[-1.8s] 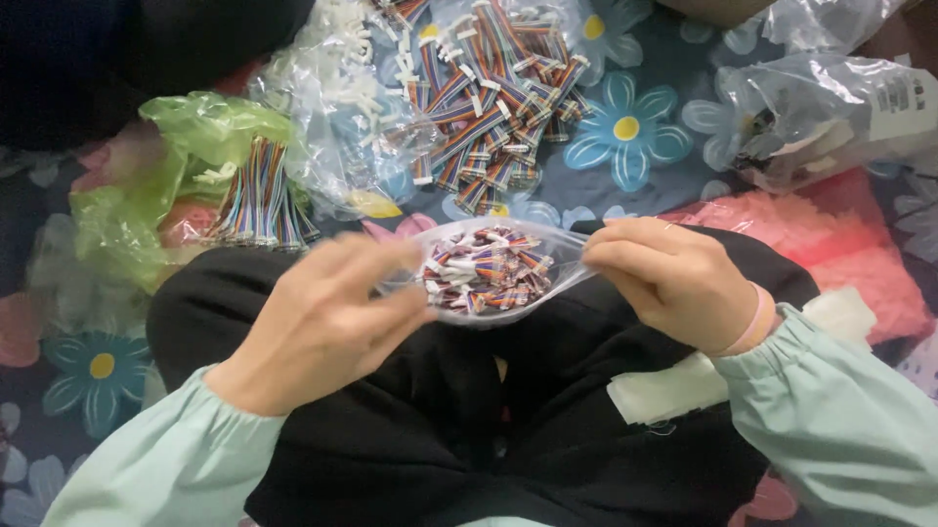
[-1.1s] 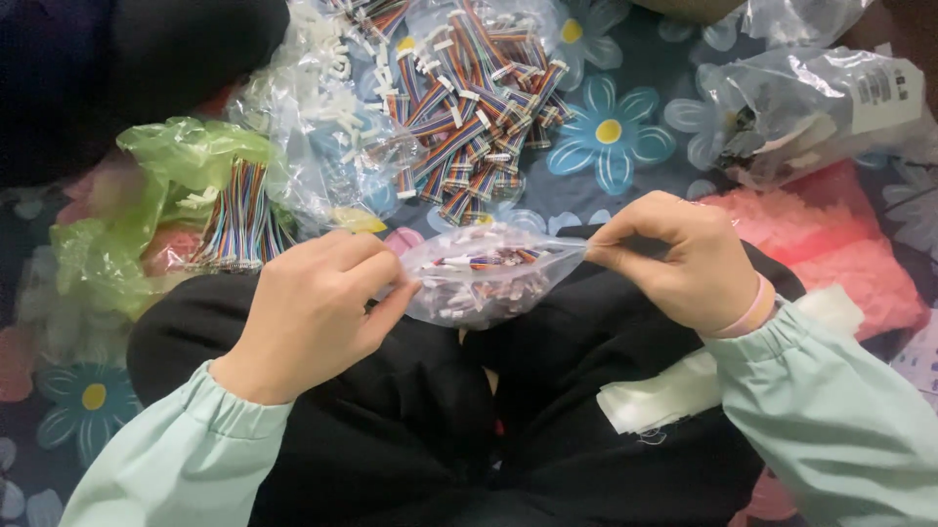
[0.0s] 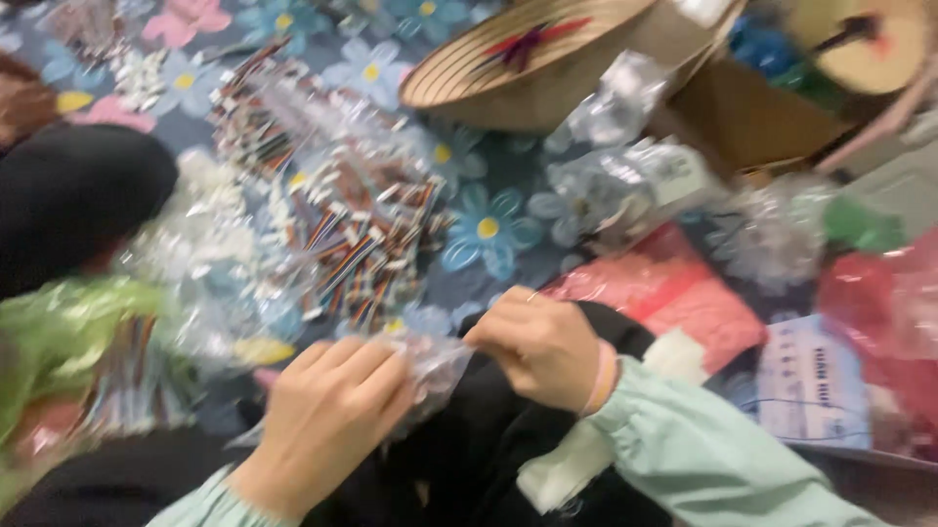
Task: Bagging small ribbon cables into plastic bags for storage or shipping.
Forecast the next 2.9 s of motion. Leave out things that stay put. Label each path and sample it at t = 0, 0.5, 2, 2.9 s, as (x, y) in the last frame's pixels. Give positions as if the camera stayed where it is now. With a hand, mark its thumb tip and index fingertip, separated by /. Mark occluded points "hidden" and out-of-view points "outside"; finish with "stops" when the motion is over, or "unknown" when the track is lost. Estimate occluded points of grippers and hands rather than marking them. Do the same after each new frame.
clear zip bag filled with ribbon cables: (425, 373) (410, 363) (433, 395) (449, 442)
left hand: (412, 380)/(398, 373) (302, 399)/(300, 396) (324, 479)/(289, 495) (419, 406)/(405, 357)
right hand: (486, 343)/(474, 343) (520, 315)/(510, 311) (549, 443)/(533, 430) (477, 437)/(500, 334)

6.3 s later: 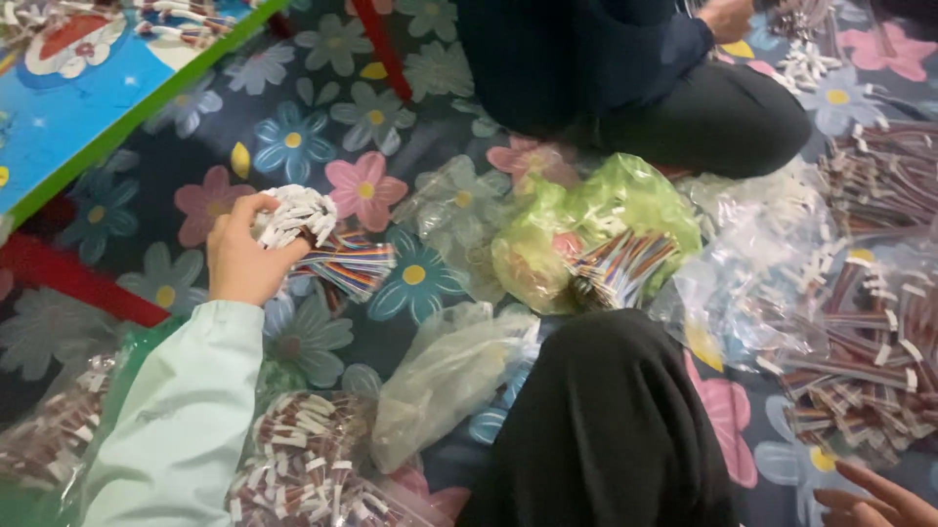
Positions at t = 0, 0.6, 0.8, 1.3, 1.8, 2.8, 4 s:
large bundle of ribbon cables with white connectors: (319, 242) (475, 223) (455, 198) (466, 217) stops
crumpled translucent plastic bag: (447, 373) (447, 373) (447, 373) (455, 345) (422, 479) (422, 479) hidden
small blue cartoon table piled with cables: (81, 81) (81, 81) (81, 81) (81, 81) (94, 82) (126, 84) (179, 71)
left hand: (304, 248)/(276, 207) (469, 184)/(475, 119) (486, 189)/(490, 131) (408, 358)/(425, 343) (295, 207)/(282, 190) (114, 171)/(143, 158) (188, 213)/(213, 213)
right hand: (860, 500)/(841, 469) (842, 499)/(827, 470) (832, 501)/(819, 471) (796, 488)/(781, 453) (706, 504)/(710, 500) (749, 477)/(740, 479) (520, 117)/(519, 134)

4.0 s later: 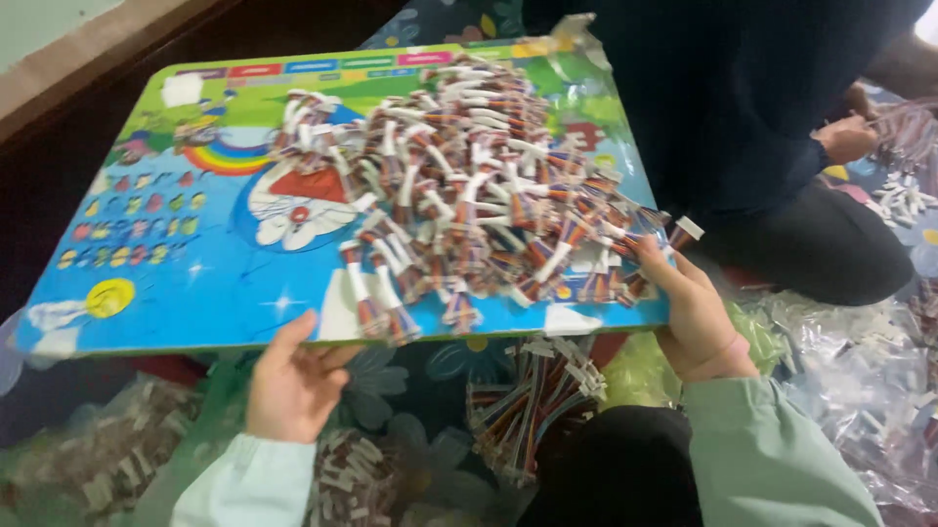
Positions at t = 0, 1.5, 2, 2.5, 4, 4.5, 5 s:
small blue cartoon table piled with cables: (352, 198) hidden hidden hidden hidden hidden (289, 213)
right hand: (648, 236)/(629, 246) outside outside outside outside outside outside

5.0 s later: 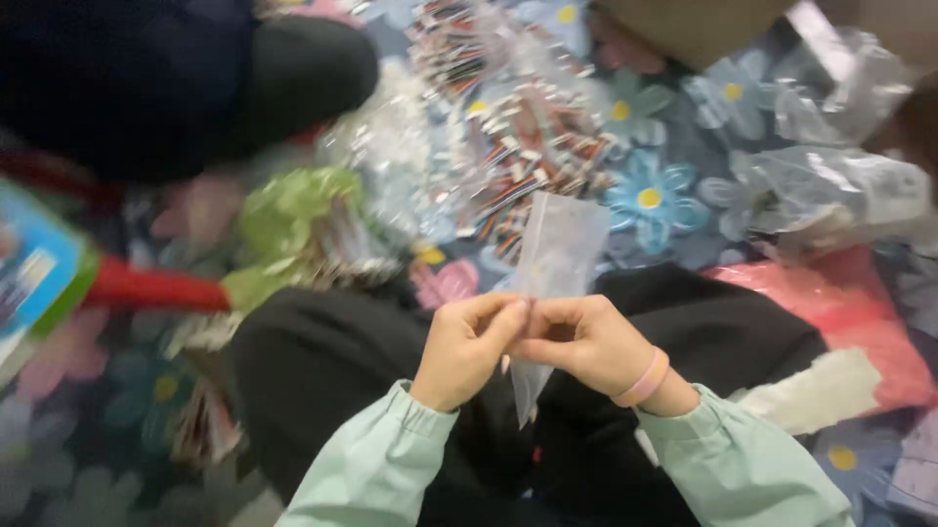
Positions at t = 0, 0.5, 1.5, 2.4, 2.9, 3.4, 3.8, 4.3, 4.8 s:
large bundle of ribbon cables with white connectors: (205, 395) (205, 395) (202, 423) (164, 356) (88, 245) hidden hidden hidden hidden
small blue cartoon table piled with cables: (32, 278) (32, 278) (32, 278) (32, 278) outside outside outside outside outside
empty clear zip bag: (554, 285) (475, 387) (445, 436) (401, 400) stops
lime green plastic bag with ribbon cables: (305, 231) (305, 231) (305, 231) (305, 231) (314, 235) (314, 209) (312, 225) (292, 219) (292, 219)
left hand: (515, 312)/(529, 304) (342, 436)/(331, 466) (171, 432)/(110, 416) (133, 346)/(109, 363) (51, 321)/(89, 283) (224, 349)/(196, 312) (248, 333)/(233, 296) (259, 388)/(259, 350) (253, 454)/(250, 398)
right hand: (528, 350)/(529, 349) (559, 353)/(567, 364) (343, 340)/(349, 349) (361, 269)/(370, 227) (343, 283)/(318, 277) (345, 229)/(341, 227) (368, 284)/(352, 251) (304, 430)/(283, 348) (318, 417)/(289, 381)

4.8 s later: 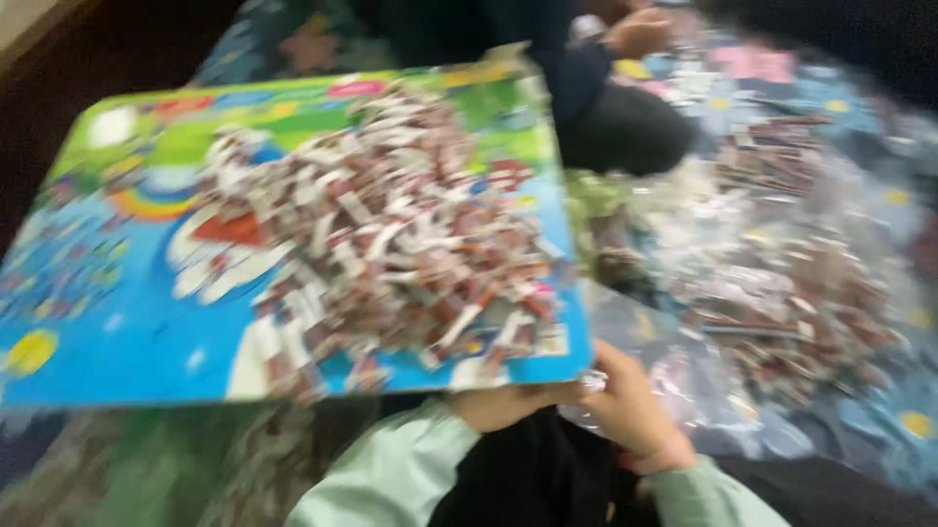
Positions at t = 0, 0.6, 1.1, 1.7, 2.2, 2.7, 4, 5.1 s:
handful of white-sleeved ribbon cables: hidden (269, 318) (214, 286) (257, 241) (172, 252) (251, 253) (276, 309) (474, 429)
left hand: (573, 395)/(568, 350) (268, 315)/(217, 283) (226, 297)/(205, 261) (284, 278)/(224, 213) (223, 257)/(208, 222) (282, 257)/(288, 247) (311, 288)/(322, 290) (499, 425)/(508, 388)
right hand: (569, 395)/(560, 352) (517, 286)/(513, 259) (474, 313)/(469, 290) (453, 326)/(441, 306) (447, 320)/(439, 304) (372, 288)/(371, 209) (390, 257)/(367, 211) (470, 505)/(503, 405)

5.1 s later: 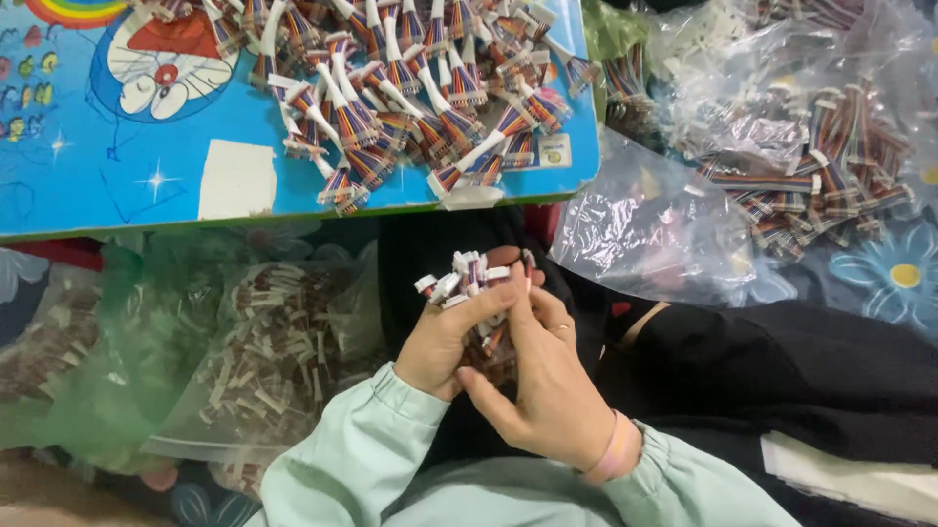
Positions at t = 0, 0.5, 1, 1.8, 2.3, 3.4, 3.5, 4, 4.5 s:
handful of white-sleeved ribbon cables: (476, 300) (484, 311) (484, 327) (527, 343) (592, 316) (529, 340) (524, 340) (525, 332) (506, 335)
left hand: (505, 294)/(513, 258) (513, 323)/(515, 294) (510, 329)/(486, 262) (542, 386)/(548, 360) (487, 317)/(473, 281) (320, 160)/(254, 113) (303, 120)/(165, 51) (316, 121)/(217, 91) (307, 130)/(200, 48)
right hand: (474, 375)/(511, 271) (530, 315)/(554, 233) (501, 319)/(501, 290) (512, 416)/(490, 292) (585, 297)/(577, 286) (506, 346)/(498, 325) (503, 341)/(494, 323) (507, 330)/(494, 323) (482, 330)/(471, 331)

